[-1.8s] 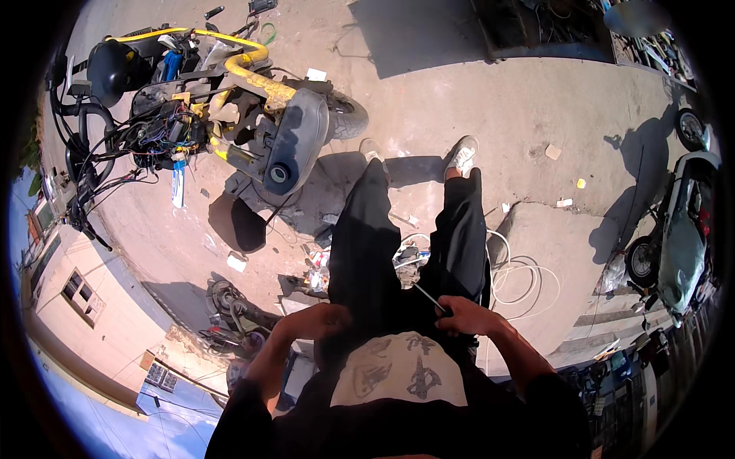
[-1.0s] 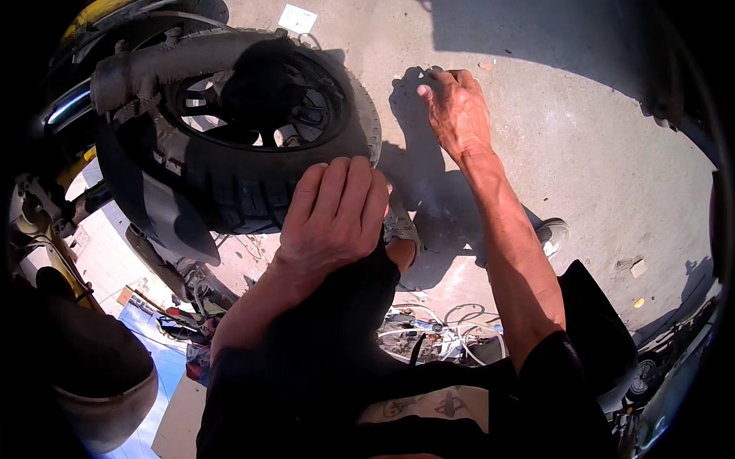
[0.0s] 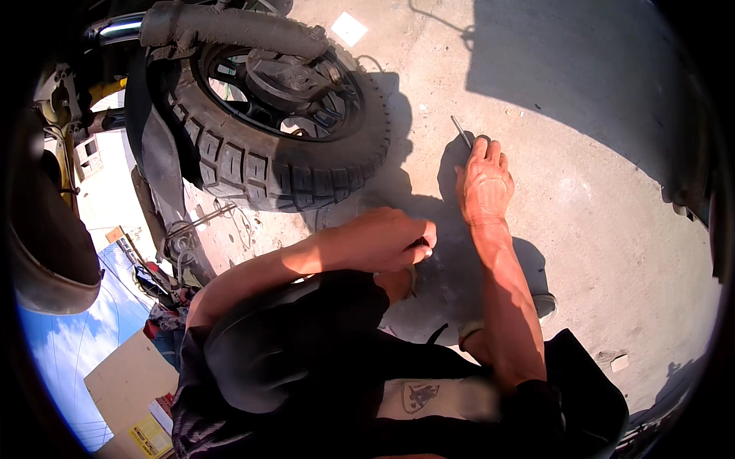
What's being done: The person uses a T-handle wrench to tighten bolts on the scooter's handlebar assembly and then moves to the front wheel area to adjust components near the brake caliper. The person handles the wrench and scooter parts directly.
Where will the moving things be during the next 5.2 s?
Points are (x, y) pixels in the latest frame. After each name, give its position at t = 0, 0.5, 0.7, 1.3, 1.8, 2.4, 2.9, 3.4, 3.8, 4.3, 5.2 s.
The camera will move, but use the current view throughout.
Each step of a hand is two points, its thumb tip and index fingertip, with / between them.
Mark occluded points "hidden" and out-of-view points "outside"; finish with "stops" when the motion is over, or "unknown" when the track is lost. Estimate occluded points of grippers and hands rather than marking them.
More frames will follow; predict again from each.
black-handled screwdriver: (470, 146) (388, 151) (316, 163) (314, 143) (358, 113) stops
left hand: (422, 256)/(422, 250) (443, 237)/(439, 230) (420, 247)/(408, 241) (344, 194)/(356, 169) (332, 177)/(341, 163) (346, 176)/(353, 162) (346, 174)/(353, 163) (347, 175)/(355, 162) (348, 172)/(356, 160) (350, 170)/(355, 160) (357, 168)/(355, 161)
right hand: (464, 168)/(479, 149) (416, 152)/(422, 140) (361, 143)/(366, 134) (334, 127)/(342, 123) (340, 118)/(338, 124) (342, 104)/(360, 99) (346, 97)/(360, 101) (343, 100)/(358, 106) (345, 102)/(359, 108) (345, 95)/(359, 105) (344, 93)/(358, 103)

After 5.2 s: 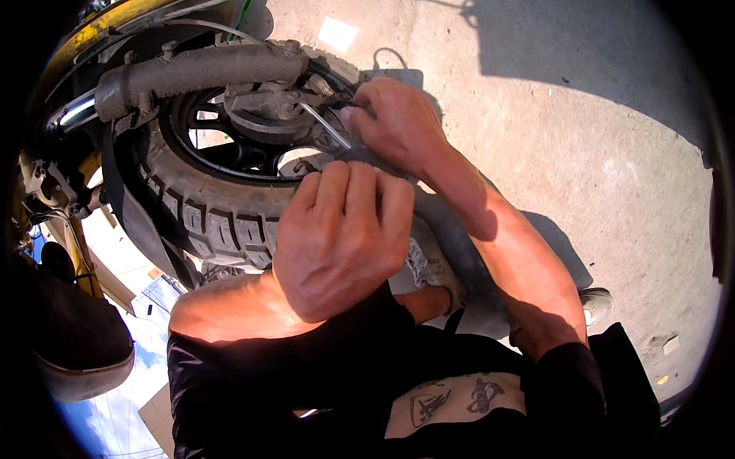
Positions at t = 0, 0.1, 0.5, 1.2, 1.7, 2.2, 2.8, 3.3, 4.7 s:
black-handled screwdriver: (348, 148) (349, 148) (348, 148) (350, 147) (345, 152) (350, 157) (355, 164) (498, 254) hidden
left hand: (374, 198)/(370, 192) (375, 199)/(371, 193) (378, 200)/(371, 193) (377, 199)/(372, 189) (385, 248)/(379, 211) (350, 367)/(344, 326) (359, 379)/(343, 369) (418, 401)/(414, 398) (41, 227)/(32, 218)
right hand: (346, 106)/(365, 112) (346, 111)/(364, 121) (345, 113)/(362, 121) (348, 105)/(363, 117) (346, 120)/(384, 150) (361, 121)/(379, 118) (359, 111)/(377, 124) (489, 260)/(496, 251) outside

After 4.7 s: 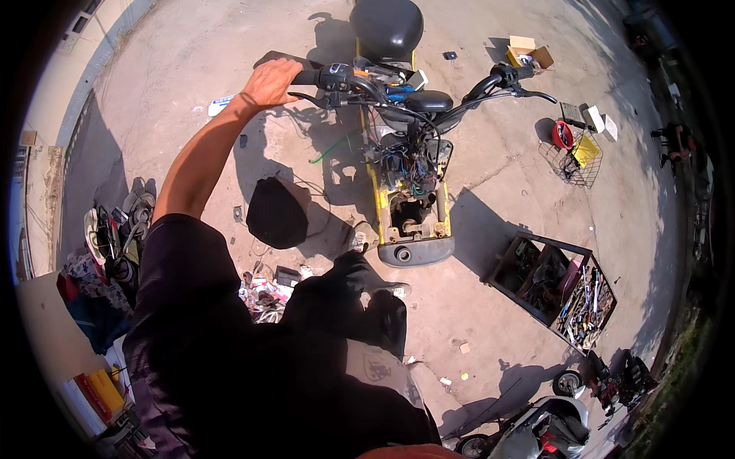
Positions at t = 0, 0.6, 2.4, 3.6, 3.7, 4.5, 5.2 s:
left hand: (297, 96)/(299, 69) (298, 106)/(304, 66) (267, 271)/(263, 256) (408, 251)/(406, 246) stops
right hand: (408, 372)/(410, 371) (405, 369)/(407, 365) (411, 249)/(411, 247) (408, 245)/(404, 243) (407, 243)/(404, 240) (399, 234)/(398, 234) (401, 234)/(399, 233)

